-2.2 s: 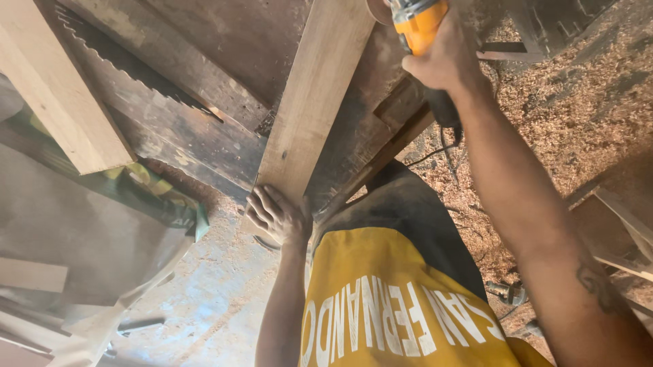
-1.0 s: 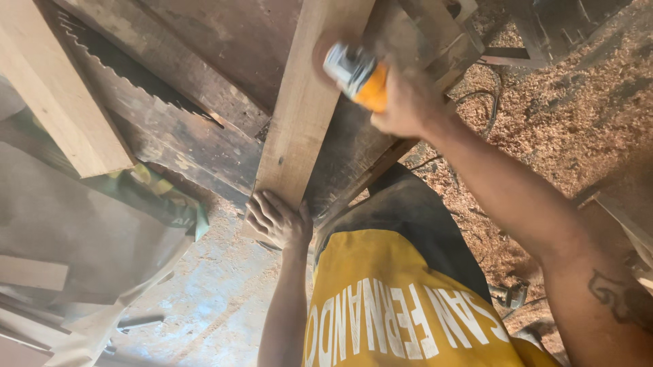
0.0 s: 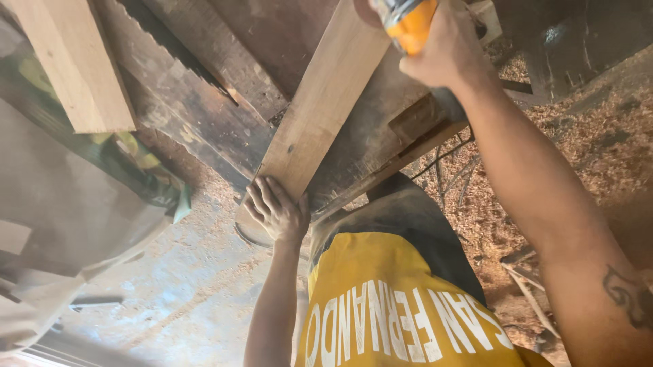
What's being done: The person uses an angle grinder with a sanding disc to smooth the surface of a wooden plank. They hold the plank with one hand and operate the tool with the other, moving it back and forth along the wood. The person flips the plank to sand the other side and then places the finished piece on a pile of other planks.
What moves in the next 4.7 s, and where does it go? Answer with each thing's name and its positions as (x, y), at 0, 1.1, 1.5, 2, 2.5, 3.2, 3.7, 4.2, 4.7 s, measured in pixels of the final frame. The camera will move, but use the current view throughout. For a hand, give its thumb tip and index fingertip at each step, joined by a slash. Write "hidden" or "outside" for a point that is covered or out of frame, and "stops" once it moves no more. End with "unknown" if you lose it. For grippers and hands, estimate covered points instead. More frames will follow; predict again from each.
orange angle grinder: (415, 31) (437, 48) (394, 129) (367, 142) (457, 60) (500, 155) (537, 145) (515, 113) (497, 131)
light wooden plank with a knot: (321, 102) (321, 102) (321, 102) (321, 102) (321, 102) (350, 89) (338, 82) (329, 157) (342, 126)
left hand: (306, 190)/(266, 177) (293, 194)/(278, 176) (286, 195)/(278, 176) (280, 197)/(272, 175) (286, 195)/(277, 174) (365, 118)/(340, 73) (361, 94)/(273, 37) (286, 164)/(298, 182) (315, 181)/(268, 150)
right hand: (407, 54)/(426, 4) (423, 72)/(449, 14) (385, 144)/(400, 110) (367, 163)/(382, 130) (447, 46)/(463, 33) (472, 163)/(496, 134) (509, 151)/(532, 129) (492, 124)/(510, 98) (473, 143)/(488, 116)

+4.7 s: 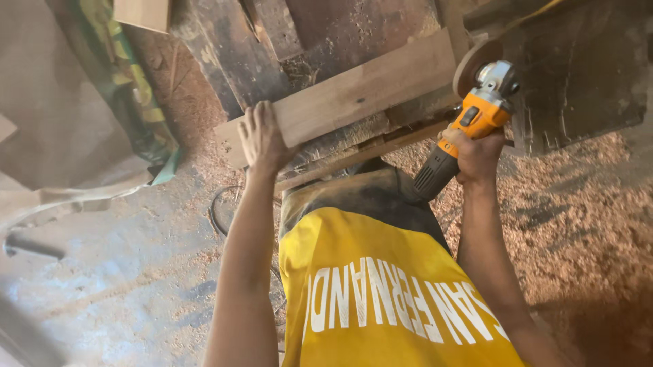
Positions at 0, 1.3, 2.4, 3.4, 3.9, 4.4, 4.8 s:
orange angle grinder: (472, 122) (445, 80) (390, 92) (411, 81) (360, 110) (455, 74) (416, 68)
light wooden plank with a knot: (342, 99) (354, 64) stops
left hand: (302, 148)/(269, 100) (294, 122)/(275, 95) (291, 124)/(273, 98) (291, 120)/(273, 95) (280, 115)/(273, 91) (282, 128)/(264, 95) (283, 127)/(264, 94)
right hand: (450, 129)/(468, 108) (427, 94)/(457, 70) (378, 107)/(405, 75) (395, 94)/(433, 63) (355, 126)/(378, 96) (436, 84)/(472, 64) (404, 85)/(444, 59)

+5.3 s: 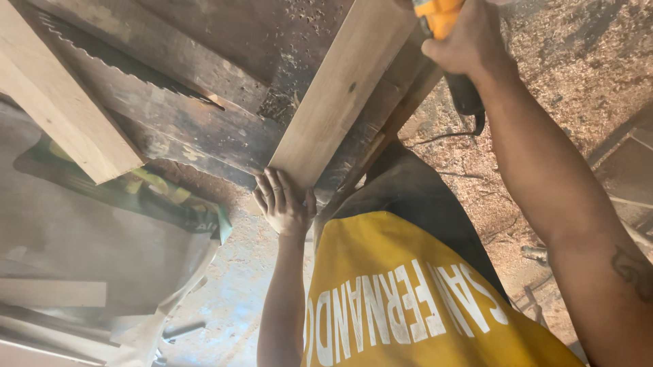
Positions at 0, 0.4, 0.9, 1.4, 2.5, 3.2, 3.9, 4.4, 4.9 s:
orange angle grinder: (444, 22) (410, 70) (353, 156) (402, 52) (409, 55) (390, 68) outside outside (371, 95)
left hand: (307, 188)/(276, 171) (304, 185)/(280, 168) (289, 181)/(276, 166) (299, 183)/(284, 169) (302, 179)/(290, 164) (303, 180)/(291, 165) (308, 182)/(298, 167) (308, 178)/(299, 165) (282, 190)/(276, 176)
right hand: (430, 44)/outside (400, 94)/(430, 41) (358, 174)/(369, 134) (396, 74)/(422, 22) (407, 82)/(421, 25) (396, 86)/(402, 35) (432, 11)/outside outside (376, 115)/(375, 72)

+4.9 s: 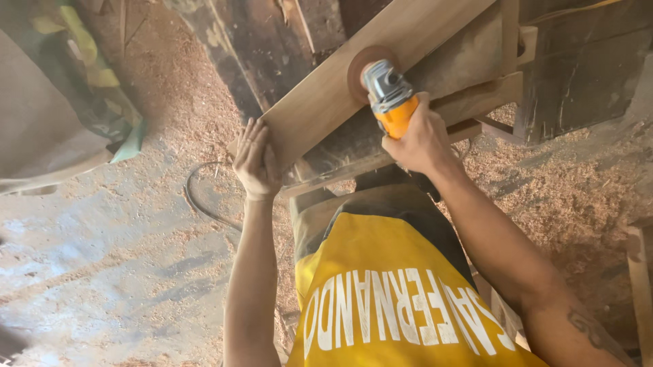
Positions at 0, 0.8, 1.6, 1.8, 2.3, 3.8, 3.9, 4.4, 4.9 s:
orange angle grinder: (396, 115) (306, 172) (475, 97) (529, 72) (544, 115) (461, 157) (453, 159) (351, 178) (286, 191)
light wooden plank with a knot: (362, 73) (362, 73) (390, 59) (388, 55) (386, 58) (367, 83) (363, 85) (385, 67) (378, 66)
left hand: (259, 143)/(261, 126) (172, 150)/(199, 132) (262, 121)/(251, 110) (262, 122)/(247, 111) (262, 125)/(247, 118) (259, 142)/(259, 137) (254, 144)/(251, 137) (264, 141)/(257, 131) (263, 138)/(255, 128)
right hand: (388, 134)/(411, 100) (313, 190)/(313, 156) (456, 115)/(494, 82) (505, 87)/(551, 57) (521, 117)/(551, 101) (514, 162)/(457, 133) (502, 155)/(444, 134) (350, 162)/(339, 153) (272, 185)/(277, 178)

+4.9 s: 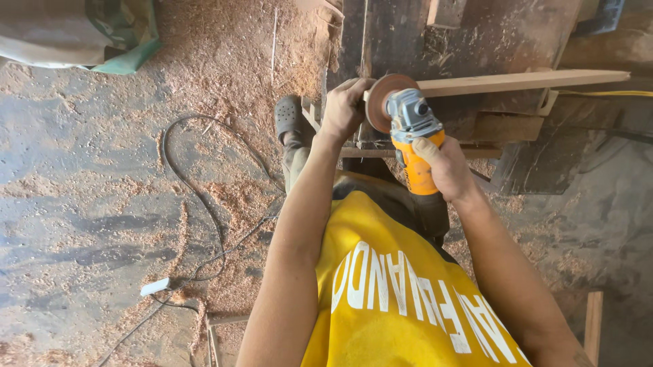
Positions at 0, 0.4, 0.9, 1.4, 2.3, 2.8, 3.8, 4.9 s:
orange angle grinder: (418, 153) (424, 156) (490, 158) (575, 163) (443, 158) (409, 164) (579, 170) (497, 227)
light wooden plank with a knot: (485, 85) (495, 86) (492, 91) (472, 102) (504, 90) (501, 91) (474, 108) (442, 107)
left hand: (373, 96)/(377, 82) (360, 97)/(374, 84) (362, 90)/(372, 84) (360, 96)/(366, 92) (364, 102)/(369, 88) (370, 102)/(371, 90) (363, 99)/(373, 97) (312, 119)/(302, 106)
right hand: (418, 140)/(401, 137) (420, 148)/(408, 149) (497, 142)/(477, 140) (607, 142)/(567, 142) (450, 146)/(427, 142) (405, 158)/(394, 149) (619, 148)/(575, 148) (537, 228)/(505, 209)

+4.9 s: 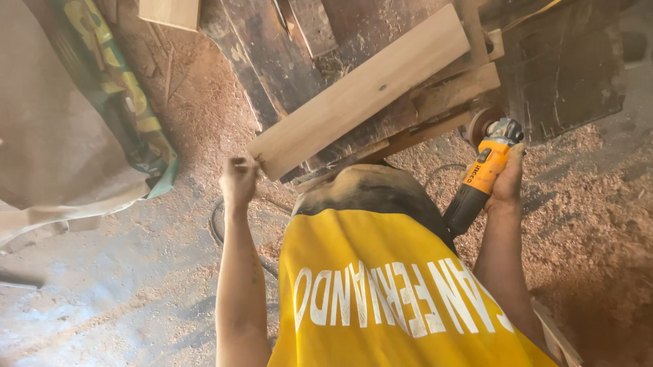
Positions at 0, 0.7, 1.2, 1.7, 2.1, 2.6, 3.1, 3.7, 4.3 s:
orange angle grinder: (487, 166) (474, 163) (467, 150) (398, 140) (305, 147) (280, 153) (332, 137) (428, 88) (520, 35)
light wooden plank with a knot: (362, 92) (356, 83) (355, 58) (347, 61) (325, 70) (318, 71) (333, 67) (344, 69) (359, 62)
left hand: (257, 168)/(248, 163) (261, 161)/(249, 142) (259, 114)/(252, 113) (265, 117)/(259, 114) (262, 120)/(253, 116) (260, 126)/(250, 119) (256, 126)/(252, 118) (252, 118)/(251, 114) (250, 121)/(248, 117)
right hand: (527, 144)/(487, 143) (512, 136)/(470, 137) (502, 121)/(460, 125) (403, 114)/(387, 118) (289, 138)/(294, 137) (264, 152)/(273, 152) (317, 130)/(323, 133) (421, 63)/(415, 77) outside/(507, 13)

